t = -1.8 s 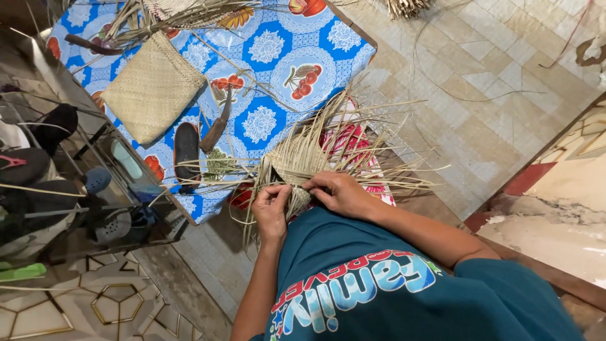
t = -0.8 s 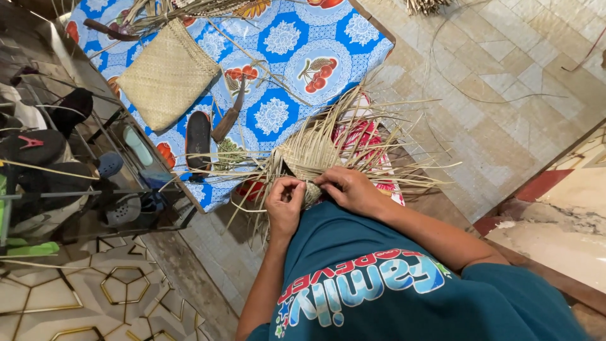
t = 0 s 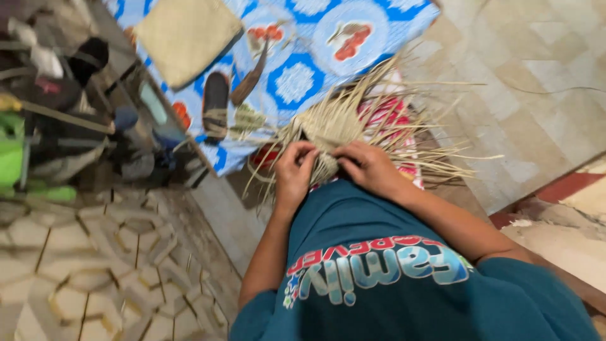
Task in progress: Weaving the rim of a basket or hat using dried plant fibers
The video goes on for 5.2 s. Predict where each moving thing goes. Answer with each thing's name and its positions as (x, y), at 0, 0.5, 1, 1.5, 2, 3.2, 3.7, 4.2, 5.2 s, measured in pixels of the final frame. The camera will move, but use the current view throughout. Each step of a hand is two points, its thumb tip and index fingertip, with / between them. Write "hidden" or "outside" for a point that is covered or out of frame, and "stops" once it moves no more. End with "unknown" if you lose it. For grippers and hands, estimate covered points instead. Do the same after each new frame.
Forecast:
left hand: (316, 148)/(313, 145) (304, 151)/(301, 150) (314, 160)/(305, 153) (323, 144)/(318, 148) (314, 142)/(311, 143) (319, 141)/(316, 147) (313, 146)/(303, 152) (303, 147)/(304, 142) (313, 152)/(312, 156)
right hand: (338, 160)/(332, 154) (336, 160)/(326, 151) (336, 155)/(323, 143) (333, 154)/(321, 141) (356, 167)/(331, 146) (341, 163)/(338, 152) (337, 159)/(340, 150) stops

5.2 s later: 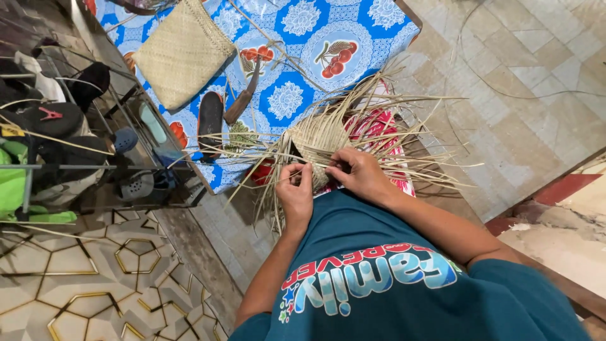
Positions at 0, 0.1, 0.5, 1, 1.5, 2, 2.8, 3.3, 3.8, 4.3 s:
left hand: (308, 166)/(307, 170) (308, 165)/(306, 171) (308, 166)/(309, 165) (313, 162)/(310, 160) (315, 164)/(309, 154) (316, 165)/(307, 155) (321, 167)/(321, 170) (321, 163)/(321, 169) (317, 161)/(315, 168) (313, 161)/(308, 175)
right hand: (328, 170)/(331, 166) (327, 171)/(331, 167) (328, 171)/(329, 166) (330, 174)/(332, 169) (333, 175)/(336, 171) (354, 176)/(356, 175) (333, 173)/(334, 173) (330, 166)/(332, 166) (340, 173)/(344, 171) (392, 206)/(396, 210)

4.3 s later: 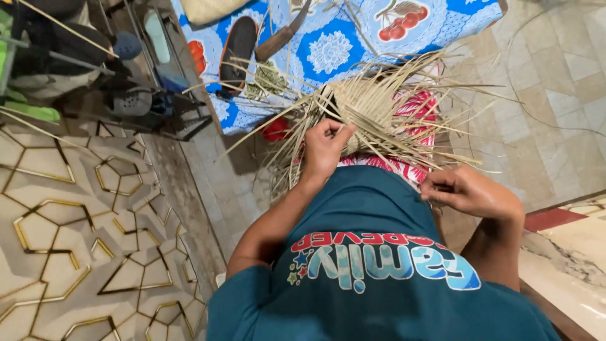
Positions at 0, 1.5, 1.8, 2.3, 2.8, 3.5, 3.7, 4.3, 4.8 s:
left hand: (351, 127)/(341, 141) (355, 133)/(347, 137) (353, 133)/(344, 136) (351, 130)/(344, 132) (357, 136)/(347, 131) (347, 134)/(357, 126) (348, 136)/(357, 129) (355, 135)/(340, 121) (351, 130)/(349, 138)
right hand: (421, 196)/(422, 201) (370, 162)/(372, 156) (365, 147)/(365, 151) (390, 163)/(391, 166) (364, 147)/(364, 149) (367, 150)/(367, 152) (367, 151)/(367, 153) (365, 145)/(364, 147) (364, 145)/(366, 149)

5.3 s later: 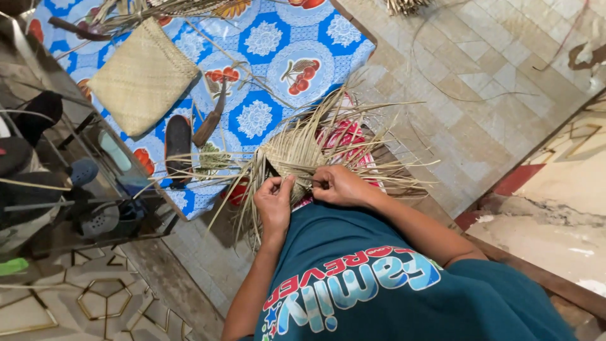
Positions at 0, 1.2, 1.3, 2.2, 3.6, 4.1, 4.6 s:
right hand: (311, 192)/(320, 191) (305, 194)/(304, 195) (305, 194)/(304, 194) (304, 188)/(311, 188) (315, 194)/(317, 194) (359, 199)/(365, 198) (445, 159)/(444, 161)

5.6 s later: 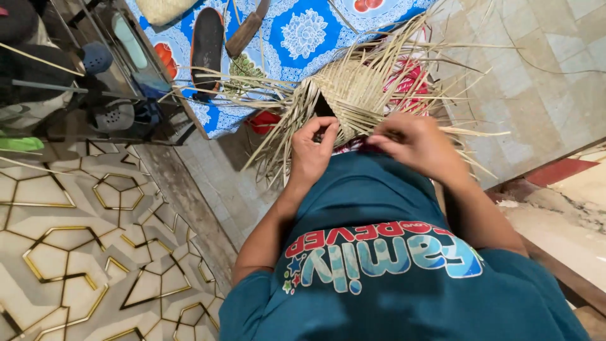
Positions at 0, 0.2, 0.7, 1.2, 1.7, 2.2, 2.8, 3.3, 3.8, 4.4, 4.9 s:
partly woven straw basket with loose strands: (346, 96) (345, 95) (342, 93) (340, 95) (344, 96) (340, 93) (340, 92) (339, 91) (339, 92) (336, 97) (333, 94)
left hand: (336, 124)/(339, 122) (333, 125)/(335, 119) (327, 124)/(327, 117) (327, 126)/(326, 117) (331, 127)/(331, 118) (326, 123)/(327, 115) (324, 120)/(329, 115) (325, 121)/(327, 115) (308, 133)/(305, 133) (290, 138)/(290, 125) (131, 153)/(128, 133)
right hand: (375, 142)/(375, 136) (348, 131)/(352, 122) (366, 129)/(355, 119) (367, 130)/(352, 129) (366, 131)/(353, 129) (356, 125)/(346, 120) (355, 125)/(346, 120) (354, 119)/(340, 118) (343, 115)/(336, 110) (339, 116)/(328, 110) (339, 121)/(327, 112)

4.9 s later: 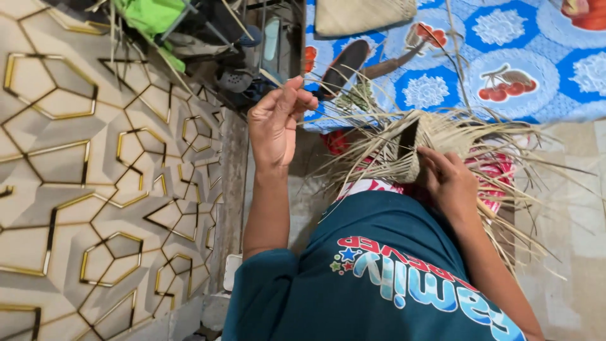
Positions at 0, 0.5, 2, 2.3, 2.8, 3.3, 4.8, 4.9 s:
left hand: (290, 92)/(296, 80) (342, 118)/(346, 114) (412, 154)/(412, 148) (415, 154)/(423, 145) (419, 160)/(419, 152) (413, 156)/(415, 154) (415, 157)/(411, 158) (417, 156)/(411, 159)
right hand: (425, 163)/(420, 151) (426, 165)/(420, 154) (428, 166)/(426, 158) (428, 166)/(426, 158) (426, 166)/(425, 161) (427, 170)/(424, 164) (446, 186)/(431, 162) (443, 184)/(433, 161)

